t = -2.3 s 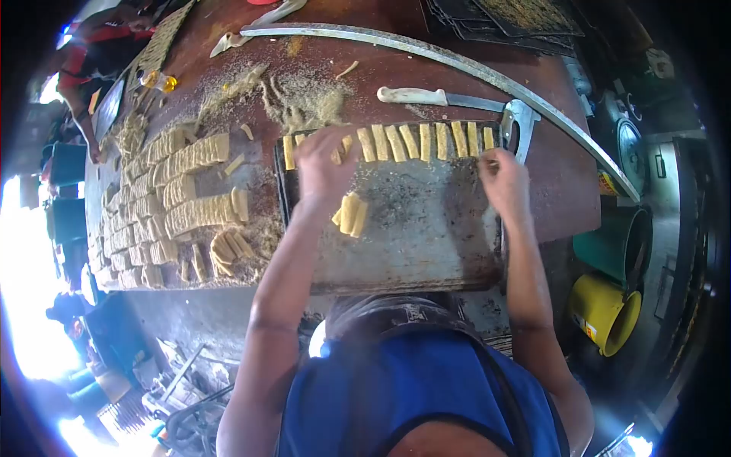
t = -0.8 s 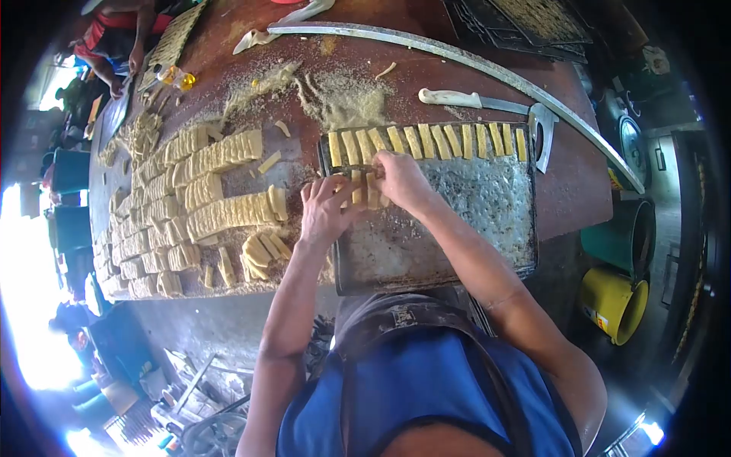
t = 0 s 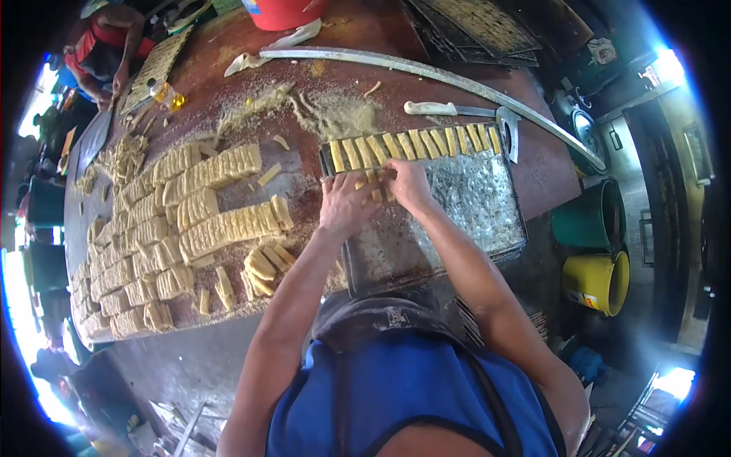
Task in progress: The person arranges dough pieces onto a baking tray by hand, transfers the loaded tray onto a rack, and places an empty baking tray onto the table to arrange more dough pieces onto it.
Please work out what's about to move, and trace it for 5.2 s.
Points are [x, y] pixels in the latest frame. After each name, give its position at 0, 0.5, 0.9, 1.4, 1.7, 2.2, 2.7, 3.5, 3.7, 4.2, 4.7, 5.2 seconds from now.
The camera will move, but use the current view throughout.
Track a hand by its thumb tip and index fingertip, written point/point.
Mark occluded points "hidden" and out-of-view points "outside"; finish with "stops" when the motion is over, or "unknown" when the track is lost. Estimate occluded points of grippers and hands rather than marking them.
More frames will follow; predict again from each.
small bunch of dough pieces: hidden [273, 258] [253, 255] [326, 224] [402, 174] [408, 172] [427, 169] [448, 169] [457, 167] [445, 167] hidden hidden
small bunch of dough pieces: hidden hidden hidden hidden hidden hidden hidden hidden hidden [281, 258] [254, 269] [248, 261]
left hand: [376, 207]/[376, 185] [246, 270]/[232, 257] [253, 279]/[240, 265] [230, 274]/[221, 264] [326, 219]/[318, 202] [400, 199]/[390, 179] [413, 196]/[409, 171] [446, 190]/[439, 182] [450, 162]/[438, 165] [442, 191]/[435, 171] [250, 285]/[238, 270] [256, 279]/[239, 263]
right hand: [384, 175]/[385, 167] [328, 214]/[330, 206] [253, 268]/[269, 253] [317, 228]/[325, 215] [400, 181]/[407, 173] [406, 180]/[412, 167] [418, 175]/[428, 162] [456, 172]/[454, 164] [456, 171]/[457, 161] [449, 170]/[449, 160] [275, 266]/[280, 261] [256, 263]/[268, 249]

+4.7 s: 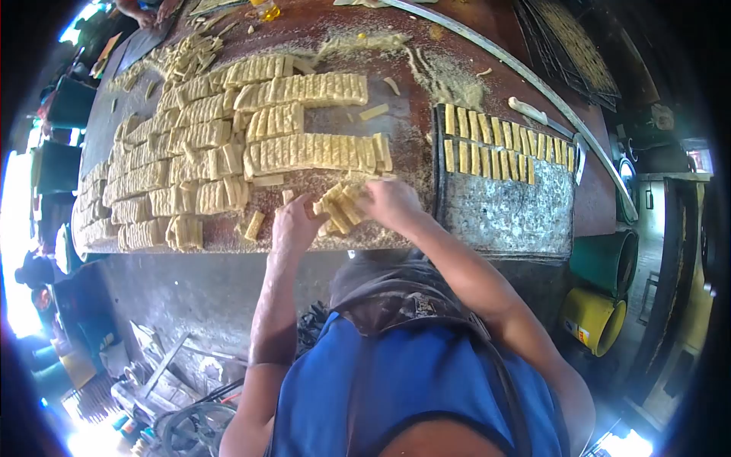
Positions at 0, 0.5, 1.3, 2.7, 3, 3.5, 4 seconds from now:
small bunch of dough pieces: [343, 202] [332, 192] [334, 195] [564, 165] [572, 170] [572, 175] [557, 174]
left hand: [327, 218]/[314, 198] [332, 214]/[317, 192] [337, 214]/[320, 200] [545, 170]/[543, 156] [540, 187]/[546, 174] [547, 189]/[551, 178] [485, 169]/[485, 160]
right hand: [364, 205]/[368, 201] [335, 197]/[350, 186] [338, 202]/[335, 189] [553, 171]/[556, 163] [561, 174]/[564, 171] [564, 176]/[567, 170] [553, 169]/[554, 166]

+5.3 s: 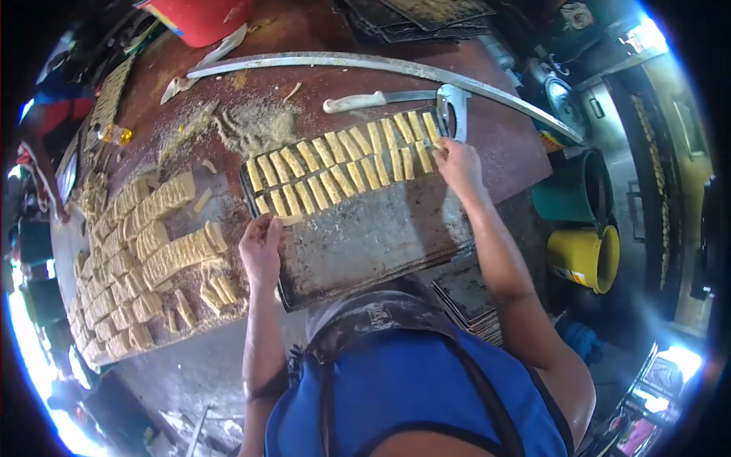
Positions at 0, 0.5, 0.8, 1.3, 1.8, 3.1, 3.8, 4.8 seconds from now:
small bunch of dough pieces: [439, 145] [421, 143] hidden hidden hidden hidden hidden hidden
dough strip: [289, 219] [274, 239] [276, 245] stops
dough strip: hidden hidden hidden [231, 271] [290, 239] hidden hidden [290, 240]
few dough pieces: hidden hidden hidden hidden [218, 293] [252, 264] [323, 230] [318, 230]
left hand: [277, 221]/[276, 217] [285, 265]/[283, 252] [207, 290]/[198, 280] [207, 293]/[198, 282] [212, 295]/[202, 285] [205, 274]/[200, 260] [309, 259]/[300, 239] [189, 315]/[176, 308]
right hand: [437, 149]/[438, 143] [412, 146]/[415, 138] [264, 238]/[269, 233] [236, 278]/[238, 270] [280, 235]/[284, 229] [243, 269]/[248, 259] [324, 228]/[330, 210] [184, 302]/[177, 301]

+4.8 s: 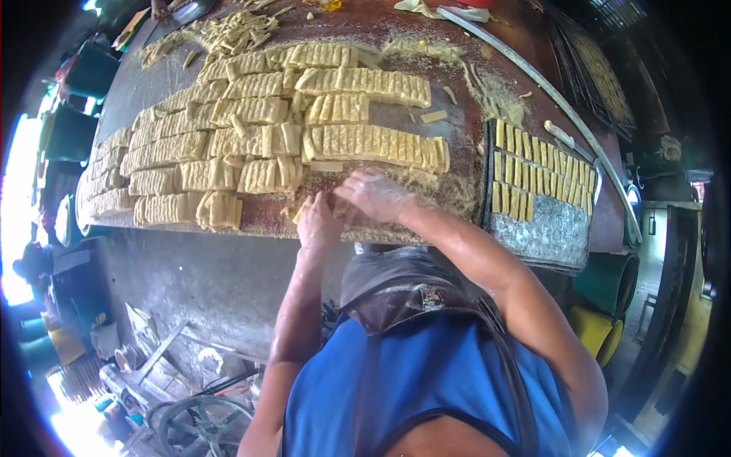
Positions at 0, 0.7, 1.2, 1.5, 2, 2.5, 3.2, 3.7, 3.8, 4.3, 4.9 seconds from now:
long row of sliced dough: [375, 145] [375, 145] [375, 145] [375, 145] [375, 145] [375, 145] [387, 147] [391, 175] [390, 175] [410, 176] [415, 176]
few dough pieces: hidden [546, 203] [549, 221] [543, 210] [539, 204] [554, 208] hidden hidden hidden hidden hidden
dough strip: [299, 215] [341, 184] [546, 202] hidden hidden hidden hidden hidden hidden hidden hidden
small bunch of dough pieces: hidden hidden hidden hidden hidden hidden hidden [453, 165] [456, 161] [561, 202] [572, 212]
left hand: [348, 214]/[327, 198] [359, 189]/[346, 173] [555, 214]/[547, 195] [542, 200]/[533, 194] [536, 225]/[536, 213] [539, 229]/[545, 211] [384, 171]/[393, 125] [410, 195]/[405, 156] [411, 197]/[404, 155] [480, 185]/[470, 163] [563, 231]/[569, 217]
right hand: [357, 196]/[339, 191] [542, 208]/[546, 205] [561, 223]/[561, 216] [549, 212]/[550, 208] [542, 205]/[546, 201] [556, 213]/[559, 209] [443, 147]/[441, 150] [443, 170]/[455, 162] [445, 164]/[449, 162] [557, 203]/[559, 191] [571, 216]/[575, 207]

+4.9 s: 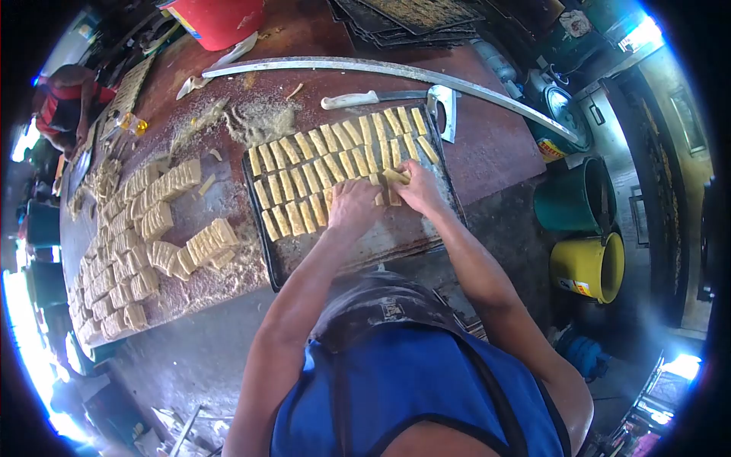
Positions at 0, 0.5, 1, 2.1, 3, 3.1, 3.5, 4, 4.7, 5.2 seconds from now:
small bunch of dough pieces: [395, 177] [394, 173] [418, 176] [426, 175] hidden hidden hidden hidden hidden hidden
small bunch of dough pieces: hidden hidden hidden [216, 232] [234, 203] [279, 180] [440, 166] [345, 210] [279, 257] [292, 257]
left hand: [382, 209]/[380, 189] [385, 207]/[379, 181] [402, 200]/[400, 175] [220, 237]/[213, 227] [203, 247]/[187, 232] [190, 249]/[178, 239] [252, 244]/[244, 233] [226, 255]/[219, 242] [283, 280]/[276, 257] [297, 277]/[288, 255]
right hand: [392, 183]/[400, 167] [391, 177]/[400, 162] [416, 177]/[424, 173] [421, 169]/[428, 164] [238, 195]/[239, 195] [287, 166]/[279, 170] [438, 173]/[442, 157] [344, 218]/[356, 197] [297, 243]/[304, 231] [310, 253]/[312, 241]

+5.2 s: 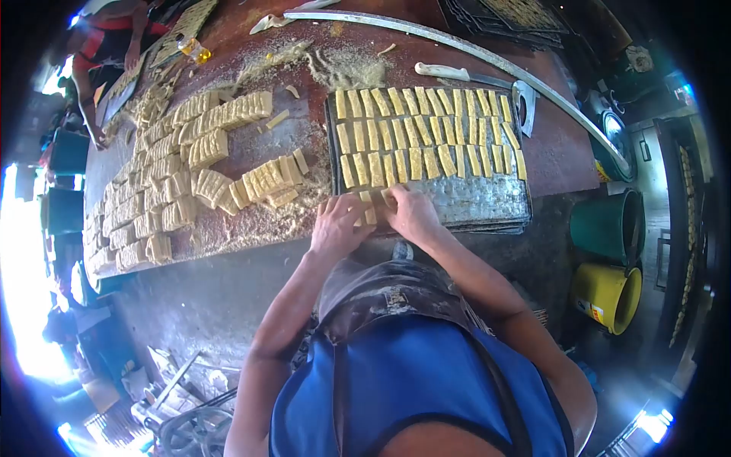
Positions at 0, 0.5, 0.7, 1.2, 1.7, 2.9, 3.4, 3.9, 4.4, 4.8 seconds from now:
dough strip: [300, 161] [298, 161] [297, 161] [399, 206] hidden hidden hidden hidden hidden hidden
small bunch of dough pieces: hidden hidden hidden [285, 171] [285, 171] [319, 160] [418, 197] [442, 190] [463, 188] [479, 188]
left hand: [370, 229]/[366, 204] [264, 181]/[259, 169] [258, 175]/[254, 163] [387, 223]/[388, 208] [290, 197]/[275, 170] [260, 192]/[237, 171] [382, 200]/[378, 184] [421, 219]/[422, 200] [451, 222]/[450, 200] [461, 220]/[463, 195]
right hand: [388, 207]/[392, 196] [306, 163]/[317, 168] [295, 156]/[301, 155] [399, 208]/[403, 202] [310, 181]/[322, 170] [314, 153]/[315, 156] [416, 201]/[428, 185] [438, 198]/[450, 181] [461, 196]/[466, 180] [474, 192]/[480, 178]

